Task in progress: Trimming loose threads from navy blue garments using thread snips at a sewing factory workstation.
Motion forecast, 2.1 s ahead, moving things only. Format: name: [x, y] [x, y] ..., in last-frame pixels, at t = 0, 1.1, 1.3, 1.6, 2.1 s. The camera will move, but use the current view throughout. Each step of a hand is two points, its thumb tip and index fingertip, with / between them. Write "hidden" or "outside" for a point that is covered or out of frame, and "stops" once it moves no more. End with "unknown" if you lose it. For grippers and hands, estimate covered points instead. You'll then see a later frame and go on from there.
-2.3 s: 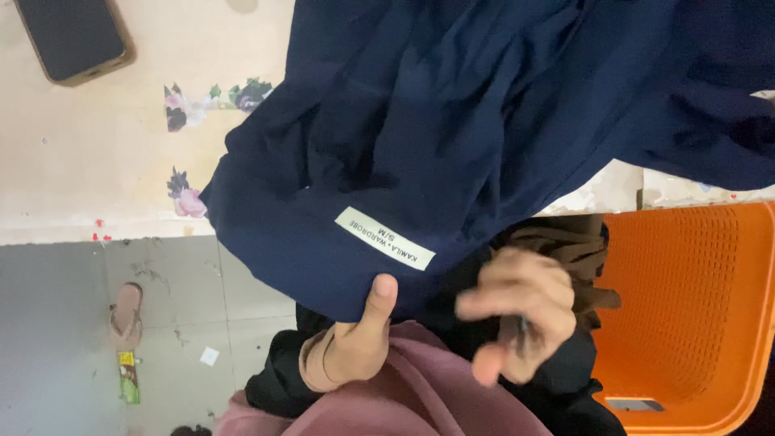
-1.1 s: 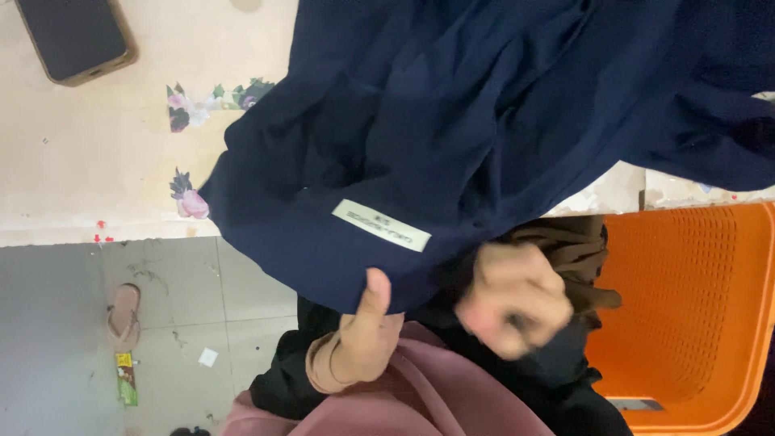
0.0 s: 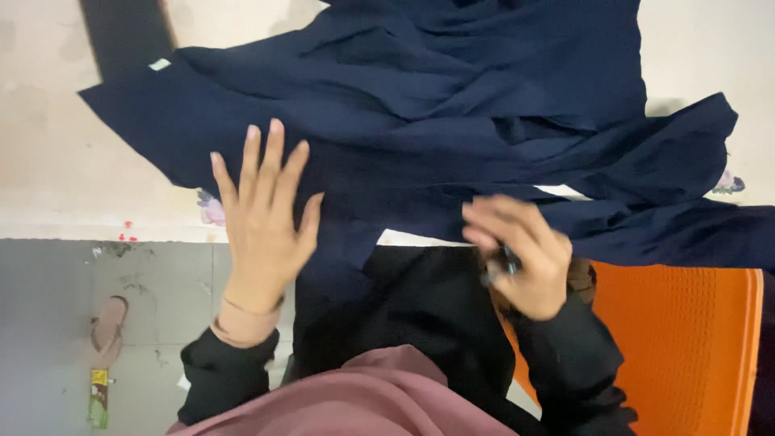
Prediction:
navy blue garment: [448, 121] [430, 138] [428, 139] [433, 132] [440, 128]
black and teal thread snips: [504, 262] [688, 232] [713, 228] [542, 283] [666, 236]
left hand: [315, 189]/[308, 143] [74, 149]/[86, 147] [142, 122]/[57, 105] [496, 282]/[482, 241] [471, 258]/[413, 282]
right hand: [471, 228]/[466, 213] [732, 221]/[728, 221] [663, 216]/[663, 217] [498, 273]/[488, 230] [600, 189]/[611, 187]

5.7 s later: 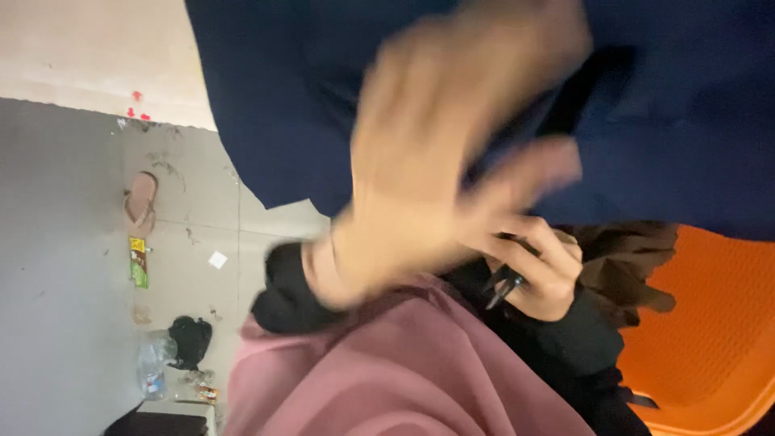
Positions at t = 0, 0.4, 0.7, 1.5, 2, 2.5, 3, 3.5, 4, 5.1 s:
navy blue garment: [605, 109] [541, 93] [525, 83] [551, 75] [555, 65] [577, 42] [578, 29] [521, 44] [488, 49] [360, 59]
black and teal thread snips: [504, 285] [482, 298] [593, 268] [545, 208] [634, 202] [570, 194] [563, 196] [620, 140] [643, 156] [381, 205]
left hand: [525, 169]/[521, 90] outside [511, 170]/[479, 145] [468, 211]/[467, 232] [359, 190]/[316, 156] [491, 174]/[481, 195] [413, 103]/[375, 66] [247, 134]/[230, 143] [110, 198]/[104, 222] [227, 211]/[244, 219]
right hand: [493, 241]/[469, 237] [466, 264]/[451, 256] [557, 233]/[553, 231] [502, 217]/[526, 187] [604, 192]/[640, 163] [532, 204]/[552, 168] [483, 205]/[563, 133] [596, 102]/[597, 95] [614, 113]/[617, 105] [369, 228]/[376, 182]

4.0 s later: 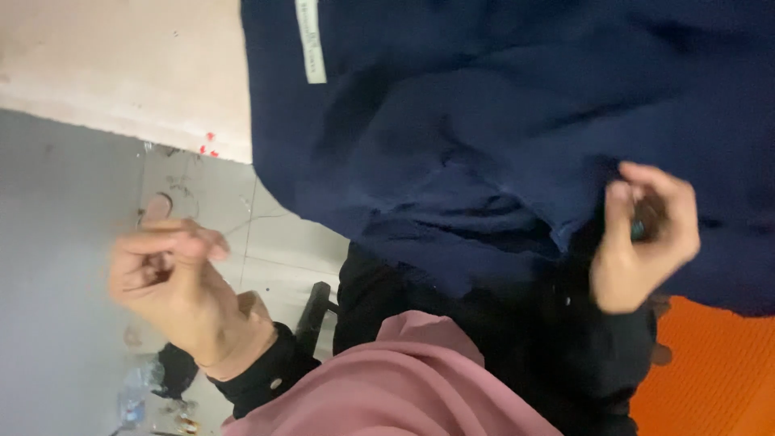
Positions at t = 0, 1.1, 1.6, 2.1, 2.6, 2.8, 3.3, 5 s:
navy blue garment: [521, 133] [414, 130] [445, 137] [445, 137] [445, 137] [445, 137] [526, 124] [555, 119]
black and teal thread snips: [642, 222] [429, 250] [368, 240] [357, 234] [509, 258] [499, 291] [548, 275] hidden
left hand: [197, 228]/[189, 247] [291, 245]/[304, 252] [317, 265]/[324, 273] [313, 267]/[326, 280] [114, 256]/[27, 276] [350, 244]/[313, 201] [364, 191]/[349, 243] [387, 223]/[365, 204]
right hand: [617, 184]/[619, 178] [425, 269]/[420, 229] [377, 242]/[364, 238] [366, 237]/[350, 230] [512, 291]/[497, 244] [459, 285]/[465, 258] [486, 267]/[493, 223] [677, 327]/[669, 322]

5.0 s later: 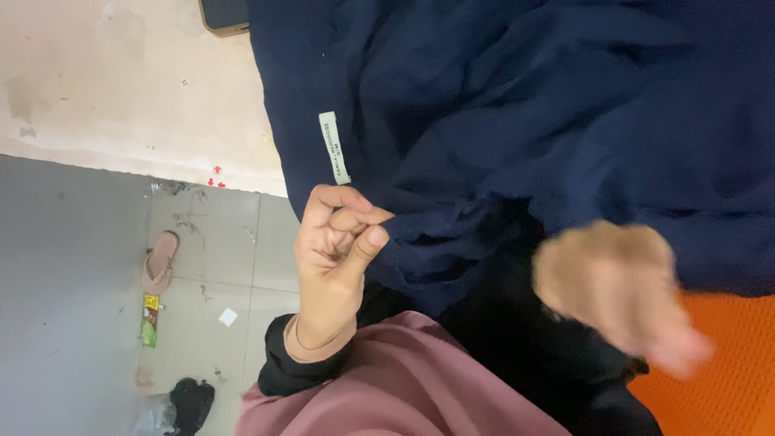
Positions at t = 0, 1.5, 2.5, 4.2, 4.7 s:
navy blue garment: [521, 127] [510, 150] [502, 148] [504, 156] [516, 153]
black and teal thread snips: hidden [561, 278] [545, 259] [561, 300] [575, 327]
left hand: [383, 229]/[363, 215] [319, 201]/[302, 199] [368, 253]/[371, 245] [472, 365]/[466, 358] [497, 313]/[491, 300]
right hand: [655, 303]/[647, 298] [510, 265]/[521, 240] [507, 225]/[502, 222] [544, 271]/[549, 270] [560, 274]/[560, 293]

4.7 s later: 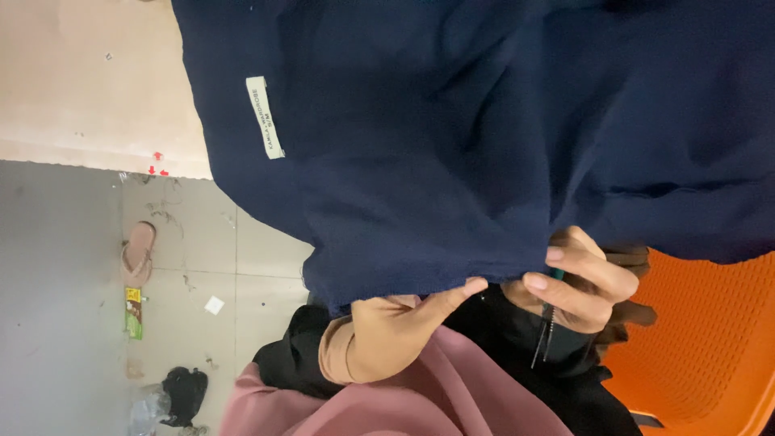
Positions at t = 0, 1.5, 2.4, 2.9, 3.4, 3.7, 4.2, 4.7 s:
navy blue garment: [484, 127] [553, 70] outside outside outside hidden hidden hidden
black and teal thread snips: [547, 312] [594, 243] hidden hidden hidden outside outside outside
left hand: [471, 298]/[463, 285] [502, 249]/[448, 277] [391, 124]/[378, 69] [393, 103]/[371, 49] outside [521, 21]/[480, 15] outside outside
right hand: [532, 257]/[532, 278] [542, 262]/[520, 208] [723, 96]/[710, 43] unknown

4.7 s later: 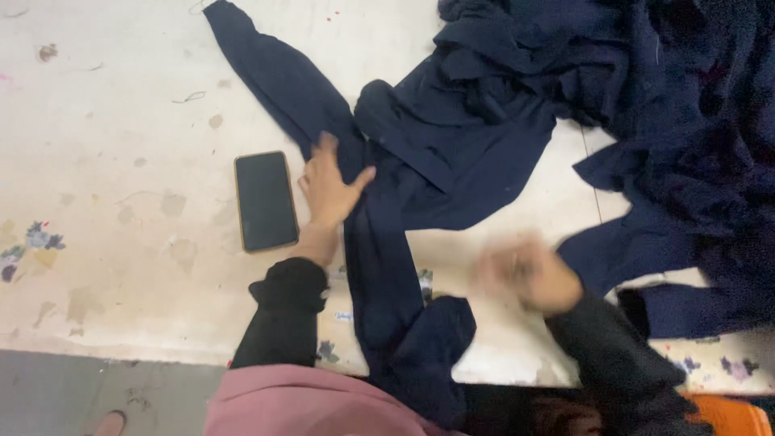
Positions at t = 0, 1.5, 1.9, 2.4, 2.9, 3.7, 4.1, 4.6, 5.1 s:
black and teal thread snips: [521, 266] [623, 185] [581, 235] [628, 292] [511, 197] [530, 273] [555, 373] [607, 410] [564, 413]
navy blue garment: [424, 163] [426, 217] [432, 207] [459, 230] [427, 183] [440, 212] [438, 279] [453, 334] [461, 350]
left hand: [371, 169]/[327, 137] [399, 295]/[386, 256] [436, 356]/[437, 333] [426, 291]/[409, 261] [424, 212]/[411, 170] [485, 384]/[487, 336] [512, 414]/[514, 376] [498, 390]/[499, 370] [495, 419]/[485, 424]
right hand: [484, 281]/[479, 285] [599, 170]/[593, 175] [556, 240]/[563, 206] [592, 275]/[589, 258] [502, 200]/[501, 177] [509, 268]/[525, 259] [517, 356]/[526, 334] [564, 375]/[555, 365] [543, 402]/[523, 402]

